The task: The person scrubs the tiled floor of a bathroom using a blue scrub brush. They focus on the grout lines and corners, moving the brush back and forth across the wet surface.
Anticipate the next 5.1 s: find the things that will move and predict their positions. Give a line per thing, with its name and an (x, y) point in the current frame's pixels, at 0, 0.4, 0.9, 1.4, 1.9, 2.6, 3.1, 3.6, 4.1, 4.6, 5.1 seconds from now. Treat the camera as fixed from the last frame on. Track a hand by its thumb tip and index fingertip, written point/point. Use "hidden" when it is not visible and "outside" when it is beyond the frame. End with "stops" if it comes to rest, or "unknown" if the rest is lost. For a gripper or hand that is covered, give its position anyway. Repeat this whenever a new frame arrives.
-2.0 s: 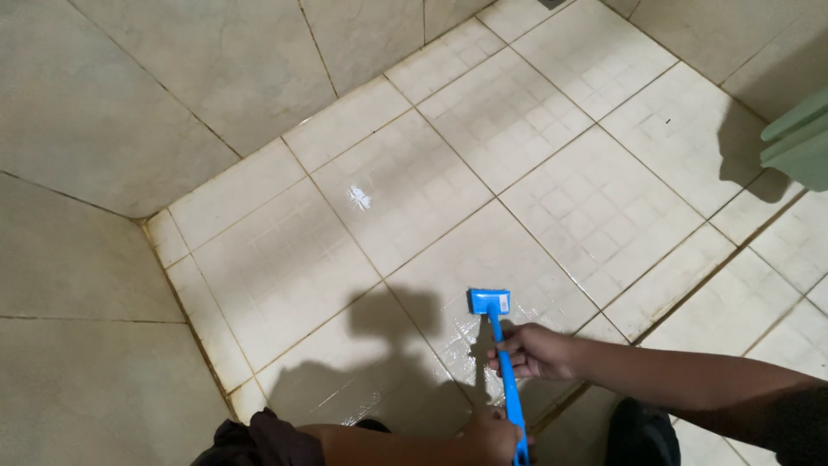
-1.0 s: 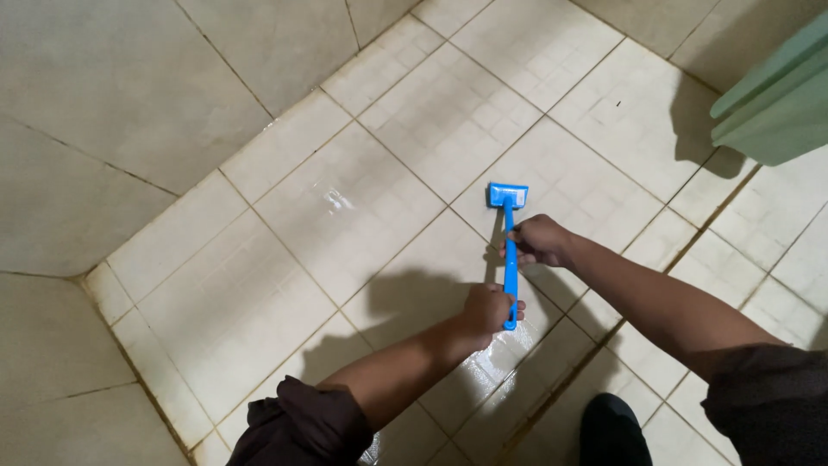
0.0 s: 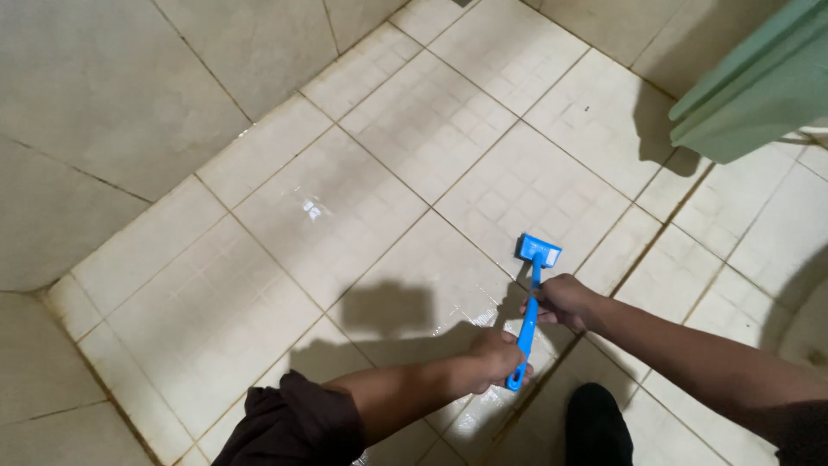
blue long-handled scrub brush: (532, 306) (498, 294) (473, 294) (522, 296) (487, 289) (474, 292) (503, 291) (514, 309) (502, 304) (512, 262) (505, 315)
left hand: (520, 355)/(523, 353) (492, 346)/(496, 345) (476, 350)/(479, 347) (513, 348)/(517, 347) (491, 340)/(495, 341) (477, 345)/(480, 343) (500, 346)/(505, 344) (511, 367)/(515, 365) (504, 360)/(510, 358) (514, 309)/(519, 310) (507, 367)/(509, 365)
right hand: (533, 290)/(526, 296) (498, 277)/(494, 283) (473, 276)/(465, 282) (525, 278)/(515, 281) (485, 267)/(477, 270) (471, 272)/(466, 276) (502, 273)/(498, 276) (515, 288)/(508, 293) (499, 282)/(495, 286) (507, 239)/(503, 246) (500, 287)/(497, 295)

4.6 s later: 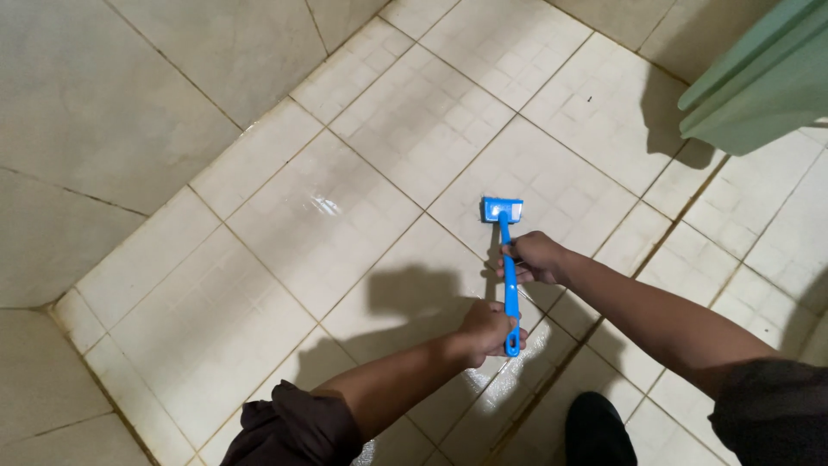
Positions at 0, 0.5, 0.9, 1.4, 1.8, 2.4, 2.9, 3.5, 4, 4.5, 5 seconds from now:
blue long-handled scrub brush: (510, 269) (503, 324) (500, 323) (504, 270) (471, 285) (454, 289) (509, 292) (505, 293) (469, 300) (478, 300) (520, 300)
left hand: (512, 319)/(517, 319) (505, 378)/(508, 375) (503, 373)/(506, 371) (509, 324)/(512, 326) (482, 338)/(486, 340) (465, 339)/(473, 344) (508, 339)/(514, 343) (510, 343)/(517, 349) (482, 347)/(489, 351) (486, 346)/(494, 347) (522, 347)/(528, 351)
right hand: (504, 246)/(500, 252) (498, 296)/(494, 303) (495, 294)/(492, 303) (500, 248)/(496, 255) (466, 260)/(462, 267) (446, 267)/(443, 271) (504, 268)/(500, 274) (500, 268)/(495, 274) (463, 274)/(458, 280) (472, 273)/(468, 280) (516, 273)/(511, 280)

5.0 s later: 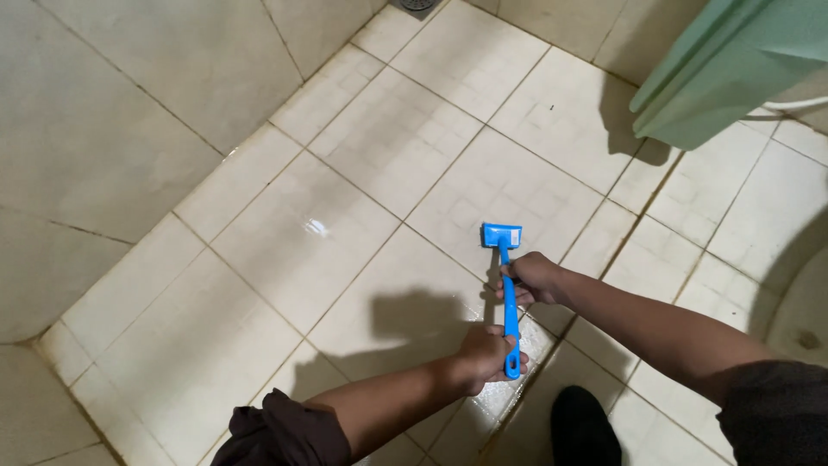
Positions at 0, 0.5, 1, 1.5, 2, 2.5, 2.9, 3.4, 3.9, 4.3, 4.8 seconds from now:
blue long-handled scrub brush: (508, 293) (496, 294) (450, 304) (467, 302) (467, 301) (480, 245) (473, 272) (488, 322) (478, 300) (477, 289) (492, 312)
left hand: (512, 338)/(519, 341) (501, 339)/(507, 340) (466, 349)/(473, 352) (479, 347)/(487, 351) (477, 345)/(484, 354) (487, 288)/(494, 296) (484, 317)/(490, 325) (500, 368)/(505, 379) (488, 347)/(495, 356) (485, 340)/(492, 345) (500, 361)/(503, 367)
right hand: (503, 267)/(499, 274) (488, 267)/(485, 275) (442, 278)/(439, 286) (459, 275)/(456, 283) (465, 278)/(457, 283) (479, 227)/(473, 233) (470, 250)/(464, 257) (484, 295)/(478, 302) (474, 275)/(469, 283) (477, 268)/(468, 273) (487, 287)/(481, 294)

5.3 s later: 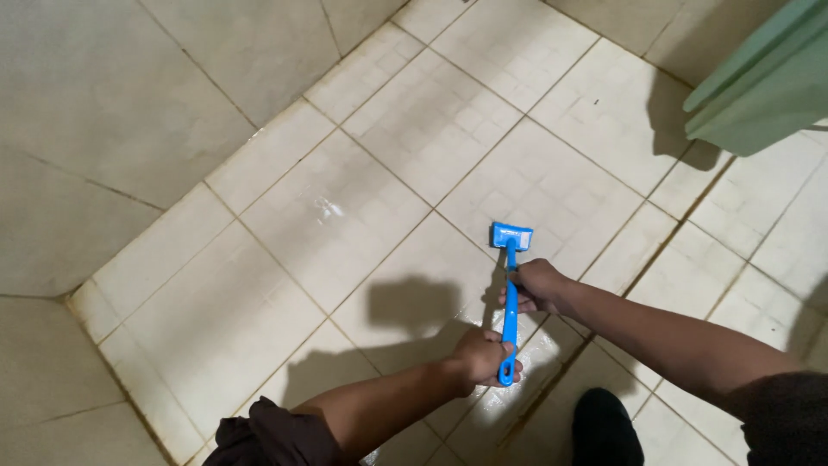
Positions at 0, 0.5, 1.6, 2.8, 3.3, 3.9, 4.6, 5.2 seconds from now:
blue long-handled scrub brush: (511, 295) (526, 281) (511, 291) (457, 285) (461, 271) (499, 283) (403, 295) (354, 314)
left hand: (511, 342)/(512, 349) (526, 330)/(528, 335) (511, 343)/(517, 347) (461, 327)/(473, 335) (470, 309)/(483, 315) (490, 325)/(498, 332) (419, 335)/(427, 337) (382, 349)/(388, 350)
right hand: (511, 274)/(506, 280) (527, 260)/(528, 241) (511, 269)/(502, 265) (456, 262)/(448, 265) (459, 252)/(449, 255) (505, 262)/(503, 250) (402, 271)/(398, 261) (347, 297)/(342, 286)

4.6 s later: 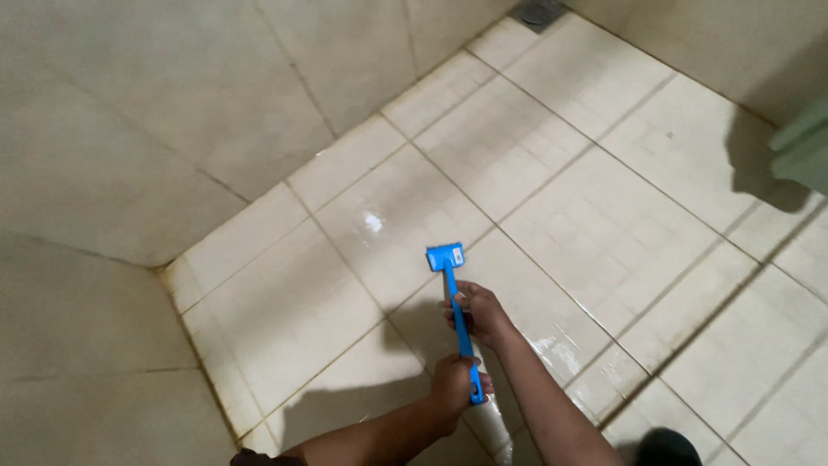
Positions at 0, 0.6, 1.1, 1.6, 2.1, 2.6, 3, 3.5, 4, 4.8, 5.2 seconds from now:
blue long-handled scrub brush: (458, 316) (408, 332) (465, 308) (543, 304) (478, 296) (430, 306) (462, 300) (545, 297) (540, 284) (431, 289) (418, 241)
left hand: (474, 358)/(481, 361) (434, 369)/(439, 371) (474, 347)/(482, 353) (537, 344)/(543, 352) (488, 334)/(496, 341) (453, 342)/(464, 346) (476, 335)/(484, 342) (542, 335)/(548, 344) (539, 323)/(545, 332) (456, 321)/(464, 322) (436, 287)/(447, 280)
right hand: (458, 292)/(453, 282) (403, 315)/(398, 304) (465, 286)/(463, 274) (549, 282)/(550, 268) (478, 273)/(477, 257) (426, 285)/(421, 273) (461, 277)/(458, 267) (551, 275)/(552, 265) (546, 261)/(543, 251) (425, 268)/(419, 265) (417, 218)/(407, 227)

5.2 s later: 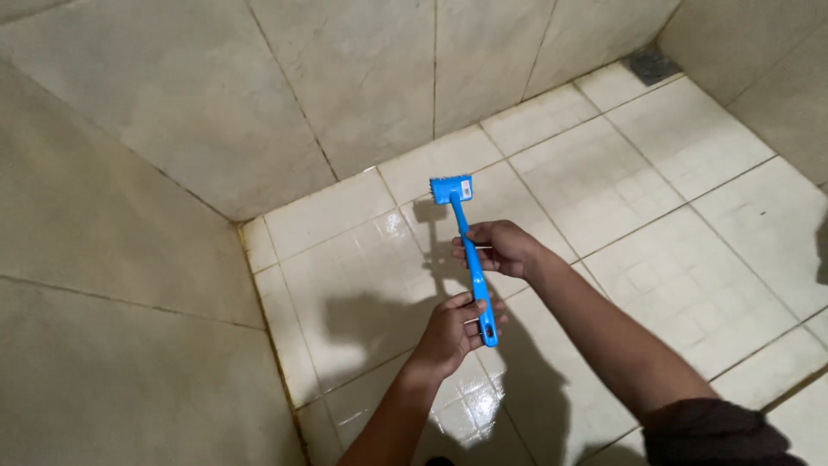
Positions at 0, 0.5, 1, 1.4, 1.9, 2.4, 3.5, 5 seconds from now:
blue long-handled scrub brush: (471, 254) (510, 244) (559, 242) (608, 224) (612, 233) (598, 267) (586, 265) (657, 297)
left hand: (481, 303)/(492, 299) (513, 297)/(524, 293) (558, 299)/(566, 295) (619, 275)/(621, 275) (606, 281)/(613, 284) (598, 307)/(598, 314) (585, 301)/(586, 310) (631, 326)/(630, 331)
right hand: (474, 231)/(461, 237) (515, 222)/(503, 219) (566, 227)/(553, 222) (617, 205)/(602, 203) (620, 218)/(607, 213) (604, 259)/(594, 245) (593, 251)/(591, 237) (671, 287)/(655, 285)

